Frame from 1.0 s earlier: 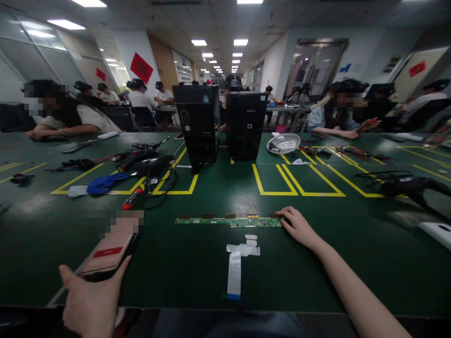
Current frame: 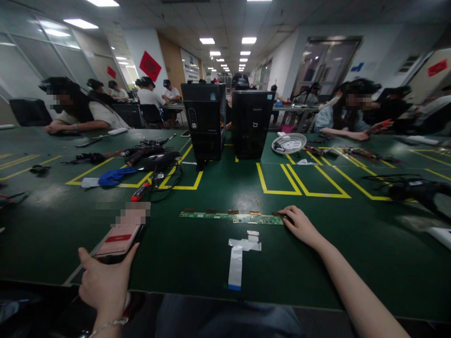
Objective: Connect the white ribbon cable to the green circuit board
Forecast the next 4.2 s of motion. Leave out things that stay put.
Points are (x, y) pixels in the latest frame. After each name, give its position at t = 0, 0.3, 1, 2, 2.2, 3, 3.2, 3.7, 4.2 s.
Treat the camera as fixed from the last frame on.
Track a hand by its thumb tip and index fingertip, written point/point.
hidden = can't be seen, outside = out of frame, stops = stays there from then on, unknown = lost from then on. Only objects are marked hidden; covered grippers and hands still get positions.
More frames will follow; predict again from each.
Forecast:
left hand: (140, 243)/(77, 250) (139, 247)/(83, 248) (259, 259)/(262, 246) (244, 255)/(253, 236) (244, 255)/(253, 235) (244, 252)/(253, 234) (246, 254)/(253, 234) (248, 255)/(253, 234) (253, 256)/(253, 233)
right hand: (284, 218)/(278, 214) (284, 218)/(278, 213) (270, 233)/(259, 223) (264, 233)/(253, 221) stops

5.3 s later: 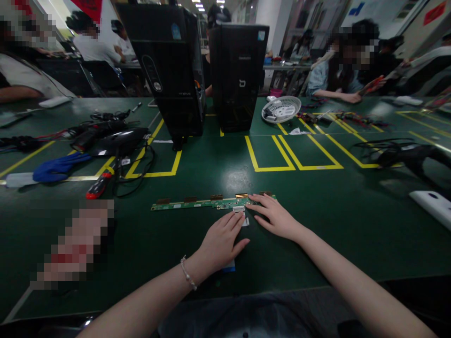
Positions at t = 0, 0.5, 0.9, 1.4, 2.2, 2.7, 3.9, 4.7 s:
long green circuit board: (214, 203) (213, 203) (213, 203) (213, 203) (213, 202) (214, 203) (214, 204) (236, 201)
white ribbon cable with blue tip: (230, 235) (231, 235) (231, 235) (229, 235) (229, 234) (229, 234) (227, 234) (244, 231)
left hand: (250, 241)/(246, 216) (248, 240)/(246, 217) (246, 239)/(246, 218) (243, 238)/(246, 218) (245, 237)/(246, 217) (243, 233)/(247, 216) (179, 232)/(183, 220) (179, 231)/(183, 219)
right hand: (257, 217)/(246, 206) (257, 217)/(246, 206) (257, 216)/(245, 206) (257, 217)/(246, 206) (257, 217)/(246, 207) (257, 217)/(246, 207) (256, 219)/(243, 210) (269, 231)/(258, 213)

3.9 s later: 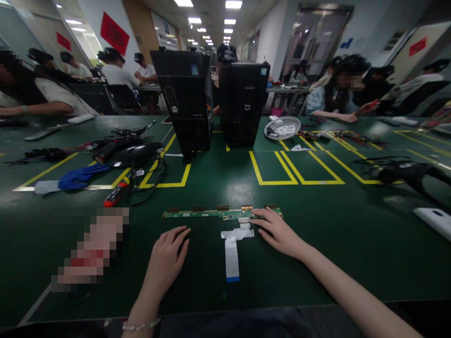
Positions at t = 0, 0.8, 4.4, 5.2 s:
long green circuit board: (223, 213) (243, 211) (369, 203) (369, 203)
white ribbon cable with blue tip: (233, 245) (250, 242) hidden (262, 232)
right hand: (261, 230)/(249, 221) (274, 243)/(263, 225) unknown

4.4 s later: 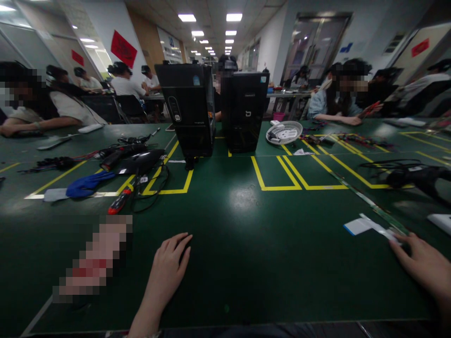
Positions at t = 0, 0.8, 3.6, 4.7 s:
long green circuit board: (373, 207) (373, 207) (341, 223) (229, 216)
white ribbon cable with blue tip: hidden (265, 240) (212, 272) (212, 272)
left hand: (188, 248)/(192, 236) (188, 248)/(192, 236) (188, 248)/(191, 235) (196, 252)/(203, 241)

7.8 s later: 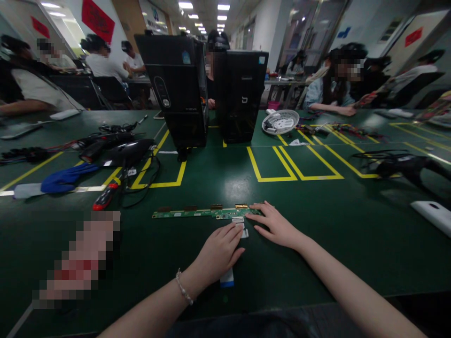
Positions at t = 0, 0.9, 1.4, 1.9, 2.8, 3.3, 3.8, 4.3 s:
right hand: (257, 226)/(245, 216) (257, 226)/(247, 216) (257, 226)/(247, 216) (258, 226)/(247, 216) (258, 224)/(247, 216) (254, 215)/(248, 205) (253, 215)/(249, 207) (257, 219)/(249, 213)

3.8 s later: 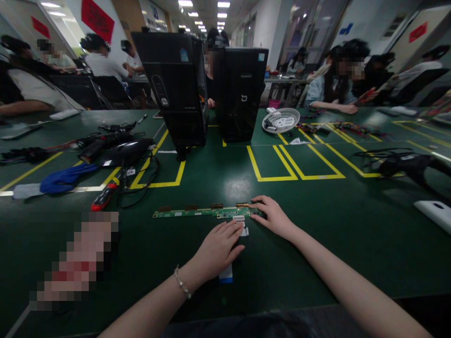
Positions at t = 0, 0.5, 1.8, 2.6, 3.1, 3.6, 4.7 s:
long green circuit board: (212, 212) (212, 212) (215, 213) (252, 215) (330, 204) (362, 198) (370, 203)
white ribbon cable with blue tip: (228, 243) (228, 243) (226, 244) (253, 243) (314, 213) (348, 213) (352, 215)
left hand: (244, 247)/(247, 228) (244, 248)/(247, 228) (199, 235)/(205, 226) (186, 245)/(190, 233) stops
right hand: (252, 215)/(248, 207) (257, 219)/(248, 213) (259, 221)/(248, 215) (280, 250)/(268, 231) (338, 235)/(335, 220) (373, 237)/(371, 225) (371, 227)/(376, 227)

